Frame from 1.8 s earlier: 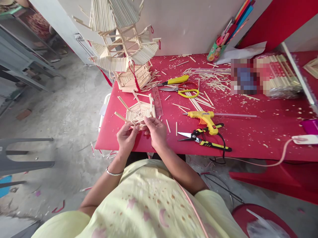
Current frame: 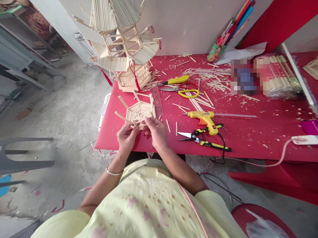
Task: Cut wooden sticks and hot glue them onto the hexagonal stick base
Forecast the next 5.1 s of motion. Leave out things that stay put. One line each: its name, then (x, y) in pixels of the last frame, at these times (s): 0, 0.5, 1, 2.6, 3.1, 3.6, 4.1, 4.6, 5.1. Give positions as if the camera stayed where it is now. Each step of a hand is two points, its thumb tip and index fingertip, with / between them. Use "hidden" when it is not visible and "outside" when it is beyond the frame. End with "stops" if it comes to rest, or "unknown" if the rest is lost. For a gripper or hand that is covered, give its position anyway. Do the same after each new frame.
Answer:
yellow hot glue gun: (205, 118) (205, 118) (205, 118) (203, 117) (225, 114) (156, 117) (143, 115) (145, 112) (148, 112)
short wooden stick: (176, 129) (176, 129) (174, 125) (124, 132) (125, 129) (120, 129) (113, 126) (114, 125) (116, 122)
left hand: (138, 126)/(137, 122) (136, 129)/(135, 124) (139, 131)/(139, 125) (132, 130)/(134, 129) (132, 126)/(135, 128) (131, 127)/(135, 127) (127, 127)/(132, 126) (127, 124)/(131, 124) (128, 121)/(132, 121)
right hand: (146, 116)/(144, 121) (157, 130)/(157, 130) (179, 128)/(178, 128) (204, 125)/(209, 118) (210, 128)/(218, 124) (152, 126)/(162, 121) (145, 122)/(151, 116) (147, 120)/(154, 113) (149, 119)/(156, 114)

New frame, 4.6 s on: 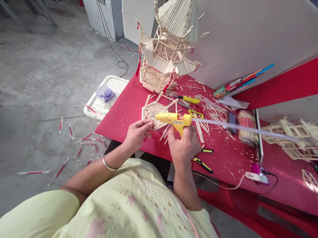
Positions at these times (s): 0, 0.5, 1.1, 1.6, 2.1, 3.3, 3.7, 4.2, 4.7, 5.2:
yellow hot glue gun: (176, 120) (181, 122) (180, 121) (176, 121) (175, 122) (184, 130) (193, 132) (207, 140) stops
short wooden stick: (153, 122) (155, 120) (155, 120) (153, 121) (151, 123) (152, 122) (153, 125) (155, 127) (156, 128) (161, 128)
left hand: (154, 124)/(152, 124) (156, 121)/(154, 121) (157, 120)/(154, 121) (156, 123)/(155, 124) (154, 124)/(154, 125) (153, 121)/(152, 121) (154, 122)/(152, 123) (157, 124)/(154, 125) (158, 128)/(153, 131) (162, 131)/(158, 132)
right hand: (174, 128)/(181, 124) (177, 127)/(186, 126) (175, 127)/(184, 126) (174, 127)/(182, 125) (174, 129)/(180, 126) (184, 137)/(188, 137) (190, 139)/(197, 139) (188, 140)/(185, 139) (160, 129)/(155, 129) (166, 130)/(161, 132)

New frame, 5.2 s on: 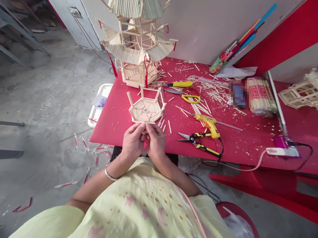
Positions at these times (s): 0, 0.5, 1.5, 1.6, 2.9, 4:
short wooden stick: (145, 123) (144, 129) (152, 122) stops
left hand: (145, 126)/(144, 128) (135, 120)/(135, 114) (146, 126)/(146, 122) stops
right hand: (148, 123)/(146, 127) (150, 126)/(147, 130) (158, 119)/(156, 121) stops

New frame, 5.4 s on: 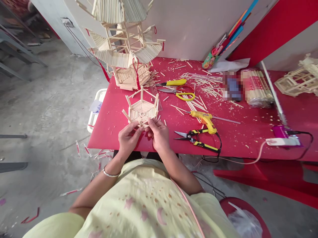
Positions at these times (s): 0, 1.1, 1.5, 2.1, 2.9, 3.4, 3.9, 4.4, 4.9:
short wooden stick: (165, 123) hidden hidden hidden (167, 120) (150, 127) (144, 129) (144, 122) (143, 122)
left hand: (142, 129)/(140, 124) (127, 128)/(123, 113) (130, 136)/(134, 129) (123, 126)/(123, 116) (139, 136)/(142, 137) (147, 135)/(146, 130) (140, 129)/(134, 117) (139, 126)/(138, 120) (140, 125)/(138, 121)
right hand: (148, 119)/(148, 121) (154, 125)/(154, 120) (159, 119)/(157, 116) (162, 127)/(161, 121) (172, 125)/(170, 124) (150, 127)/(150, 130) (148, 120)/(148, 124) stops

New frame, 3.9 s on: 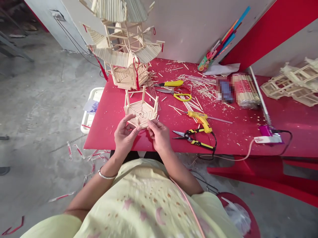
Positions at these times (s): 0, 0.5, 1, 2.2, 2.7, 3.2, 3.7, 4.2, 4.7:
black and yellow snips: (189, 136) (189, 136) (189, 136) (189, 136) (189, 136) (189, 136) (189, 136) (186, 130) (185, 129)
short wooden stick: (144, 128) (144, 122) (144, 122) (143, 123) (146, 128) (152, 135) (150, 135) (154, 138) (154, 137)
left hand: (140, 128)/(133, 117) (139, 126)/(138, 120) (139, 125)/(138, 120) (139, 124)/(138, 121) (143, 139)/(140, 130) (151, 135)/(151, 134) (151, 136)/(153, 133) (155, 137)/(155, 134) (155, 135)/(154, 137)
right hand: (148, 120)/(148, 124) (148, 119)/(147, 123) (148, 119)/(147, 122) (147, 119)/(147, 123) (147, 127)/(147, 132) (157, 136)/(153, 141) (200, 148)/(197, 131) (190, 140)/(189, 130) (199, 127)/(201, 127)

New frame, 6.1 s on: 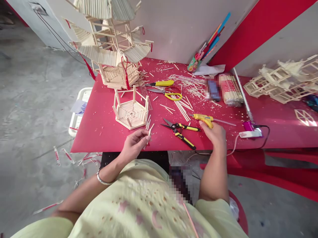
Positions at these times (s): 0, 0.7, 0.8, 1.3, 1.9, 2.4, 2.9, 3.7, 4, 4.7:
yellow hot glue gun: (205, 120) (217, 116) (217, 116) (217, 116) (217, 116) (217, 116) (217, 116) (217, 116) (217, 116) (225, 119)
scissors with yellow and red handles: (166, 93) (167, 93) (166, 92) (179, 95) (182, 125) (180, 125) (182, 126) (180, 115) (165, 99) (158, 100)
short wooden stick: (150, 134) (163, 124) (166, 121) (165, 116) (163, 118) (166, 118) (165, 119) (168, 119) (164, 124) (151, 129)
left hand: (151, 135)/(149, 137) (166, 123)/(163, 126) (169, 121)/(165, 124) (166, 116)/(166, 116) (167, 119)/(167, 122) (168, 119)/(168, 122) (168, 120)/(166, 127) (170, 119)/(169, 122) (167, 121)/(164, 127) (153, 131)/(151, 133)
right hand: (201, 122)/(207, 126) (179, 100)/(174, 93) (176, 95)/(172, 89) (175, 101)/(180, 98) (176, 133)/(184, 127) (175, 132)/(183, 132) (176, 135)/(184, 132) (172, 120)/(179, 122) (170, 104)/(171, 100) (213, 129)/(214, 126)

